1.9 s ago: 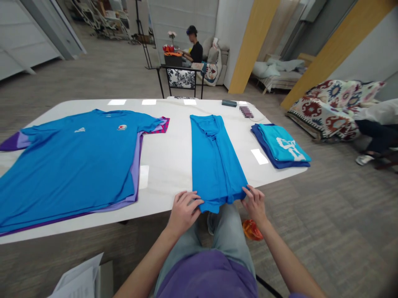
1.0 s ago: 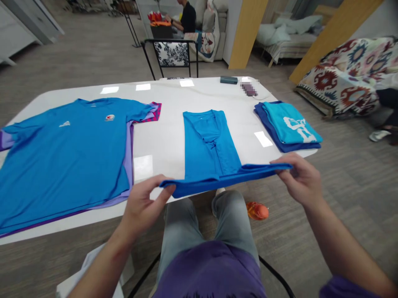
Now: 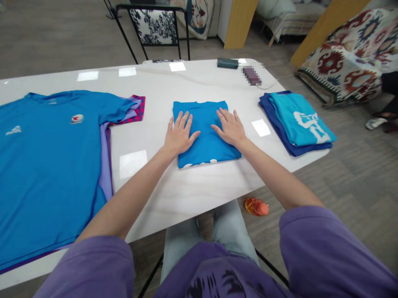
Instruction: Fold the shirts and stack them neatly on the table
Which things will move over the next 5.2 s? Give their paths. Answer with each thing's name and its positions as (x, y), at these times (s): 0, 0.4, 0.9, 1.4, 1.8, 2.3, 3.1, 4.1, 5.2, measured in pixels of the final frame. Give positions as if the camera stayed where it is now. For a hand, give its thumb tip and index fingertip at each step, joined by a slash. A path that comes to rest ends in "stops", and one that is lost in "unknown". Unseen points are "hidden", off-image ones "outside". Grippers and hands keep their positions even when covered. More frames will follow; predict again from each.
blue T-shirt with white print: (205, 135) (206, 139) (210, 170) (210, 155) (289, 108) (338, 95) (301, 110) (299, 120) (299, 120)
blue T-shirt with chest logos: (44, 166) (44, 166) (44, 166) (44, 166) (44, 166) (44, 166) (44, 166) (49, 168) (69, 156)
left hand: (200, 135)/(194, 118) (190, 172)/(193, 170) (183, 165)/(171, 158) (190, 127)/(182, 127) (347, 34)/(280, 54) (344, 40)/(314, 48) unknown
right hand: (212, 128)/(216, 113) (238, 164)/(232, 162) (240, 165)/(244, 157) (219, 121)/(224, 120) outside outside/(383, 40) (329, 93)/(325, 86) (79, 82)/(97, 84) (122, 65)/(132, 68)

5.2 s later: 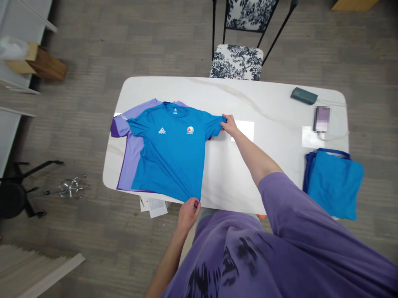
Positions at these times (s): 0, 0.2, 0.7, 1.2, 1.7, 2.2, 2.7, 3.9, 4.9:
blue T-shirt with chest logos: (173, 151) (199, 153) (252, 151) (251, 151) (246, 160) (244, 166) stops
left hand: (200, 204)/(200, 204) (234, 208)/(232, 208) (296, 206)/(292, 200) (223, 193)/(223, 186) (213, 193)/(218, 193) (214, 202)/(219, 204) (217, 187)/(218, 180) (246, 134)/(245, 123) (214, 202)/(218, 195)
right hand: (219, 122)/(222, 115) (250, 128)/(252, 120) (313, 139)/(319, 133) (281, 202)/(281, 198) (267, 203)/(272, 194) (268, 211)/(272, 204) (235, 212)/(241, 206) (282, 139)/(288, 134) (266, 209)/(275, 201)

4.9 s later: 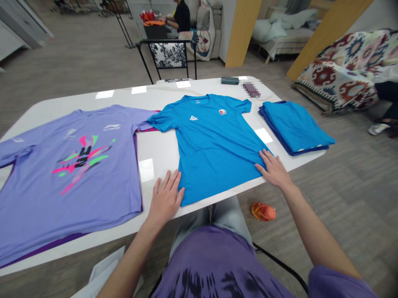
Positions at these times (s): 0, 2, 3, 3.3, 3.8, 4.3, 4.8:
blue T-shirt with chest logos: (215, 142) (226, 139) (230, 139) (226, 144) stops
left hand: (182, 190)/(183, 172) (196, 76)/(194, 77) (228, 183)/(228, 183) (222, 197)/(217, 199) (210, 136)/(205, 129) stops
right hand: (257, 165)/(259, 152) (251, 164)/(248, 158) (240, 183)/(237, 180) (252, 178)/(249, 164) (224, 202)/(222, 190) (225, 205)/(221, 206) (218, 196)/(217, 175)

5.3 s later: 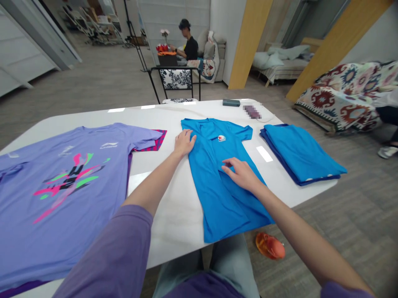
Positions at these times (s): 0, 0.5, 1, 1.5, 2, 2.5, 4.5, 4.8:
blue T-shirt with chest logos: (224, 170) (217, 164) (212, 163) (222, 169) (222, 169) (222, 169) (211, 179) (210, 178)
left hand: (195, 136)/(193, 132) (197, 138)/(191, 130) (194, 138)/(188, 130) (195, 140)/(189, 130) (195, 140)/(194, 134) (220, 231)/(222, 202) unknown
right hand: (224, 167)/(222, 163) (179, 118)/(183, 118) (179, 119)/(182, 117) (195, 129)/(195, 125) (234, 169)/(233, 156) (254, 220)/(259, 197) (228, 252)/(219, 242) (230, 222)/(224, 204)

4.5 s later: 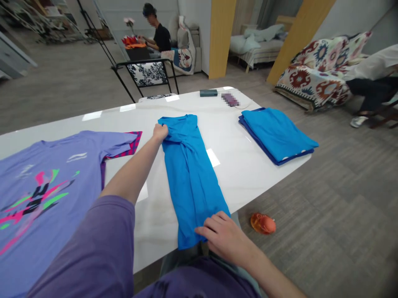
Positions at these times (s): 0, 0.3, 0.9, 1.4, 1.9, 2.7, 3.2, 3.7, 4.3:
blue T-shirt with chest logos: (190, 174) (189, 173) (188, 176) (188, 182) (183, 240) (183, 170) (187, 171) (259, 147) (269, 127)
right hand: (207, 241)/(197, 234) (205, 213)/(198, 197) (211, 242)/(203, 206) (230, 226)/(216, 220) outside (186, 153)/(189, 142) (194, 142)/(197, 139) (314, 121)/(304, 116) (276, 115)/(278, 107)

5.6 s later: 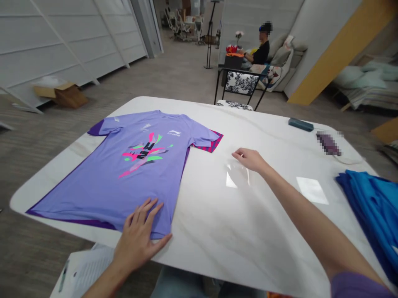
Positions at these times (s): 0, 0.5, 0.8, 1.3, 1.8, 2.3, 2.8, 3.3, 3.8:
lavender T-shirt with colorful graphic: (138, 159) (135, 144) (131, 135) (150, 138) (236, 172) (267, 177) stops
left hand: (167, 230)/(164, 202) (150, 216)/(158, 210) (126, 205)/(140, 206) (164, 220)/(177, 223) (380, 259)/(378, 267) (290, 142)/(279, 140) (266, 129)/(255, 119) (269, 124)/(256, 116) (224, 136)/(219, 130)
right hand: (234, 154)/(236, 157) (208, 127)/(210, 127) (207, 113)/(208, 114) (224, 112)/(220, 114) (305, 126)/(296, 126) (317, 140)/(312, 134) (280, 133)/(282, 122) (282, 124)/(286, 116) (309, 239)/(303, 211)

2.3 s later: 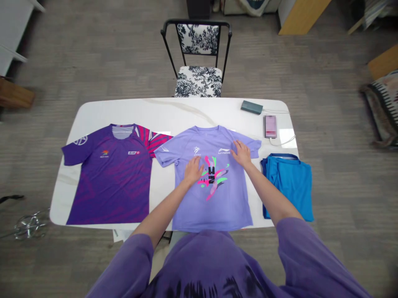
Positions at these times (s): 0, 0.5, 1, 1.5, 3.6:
lavender T-shirt with colorful graphic: (211, 178) (211, 178) (211, 178) (211, 178) (206, 172)
left hand: (203, 165)/(202, 157) (202, 138)/(195, 126) (203, 134)/(195, 123) (161, 161)/(159, 153) (181, 135)/(179, 133)
right hand: (232, 151)/(235, 142) (216, 137)/(221, 124) (215, 131)/(222, 119) (203, 221)/(204, 208) (176, 240)/(175, 230)

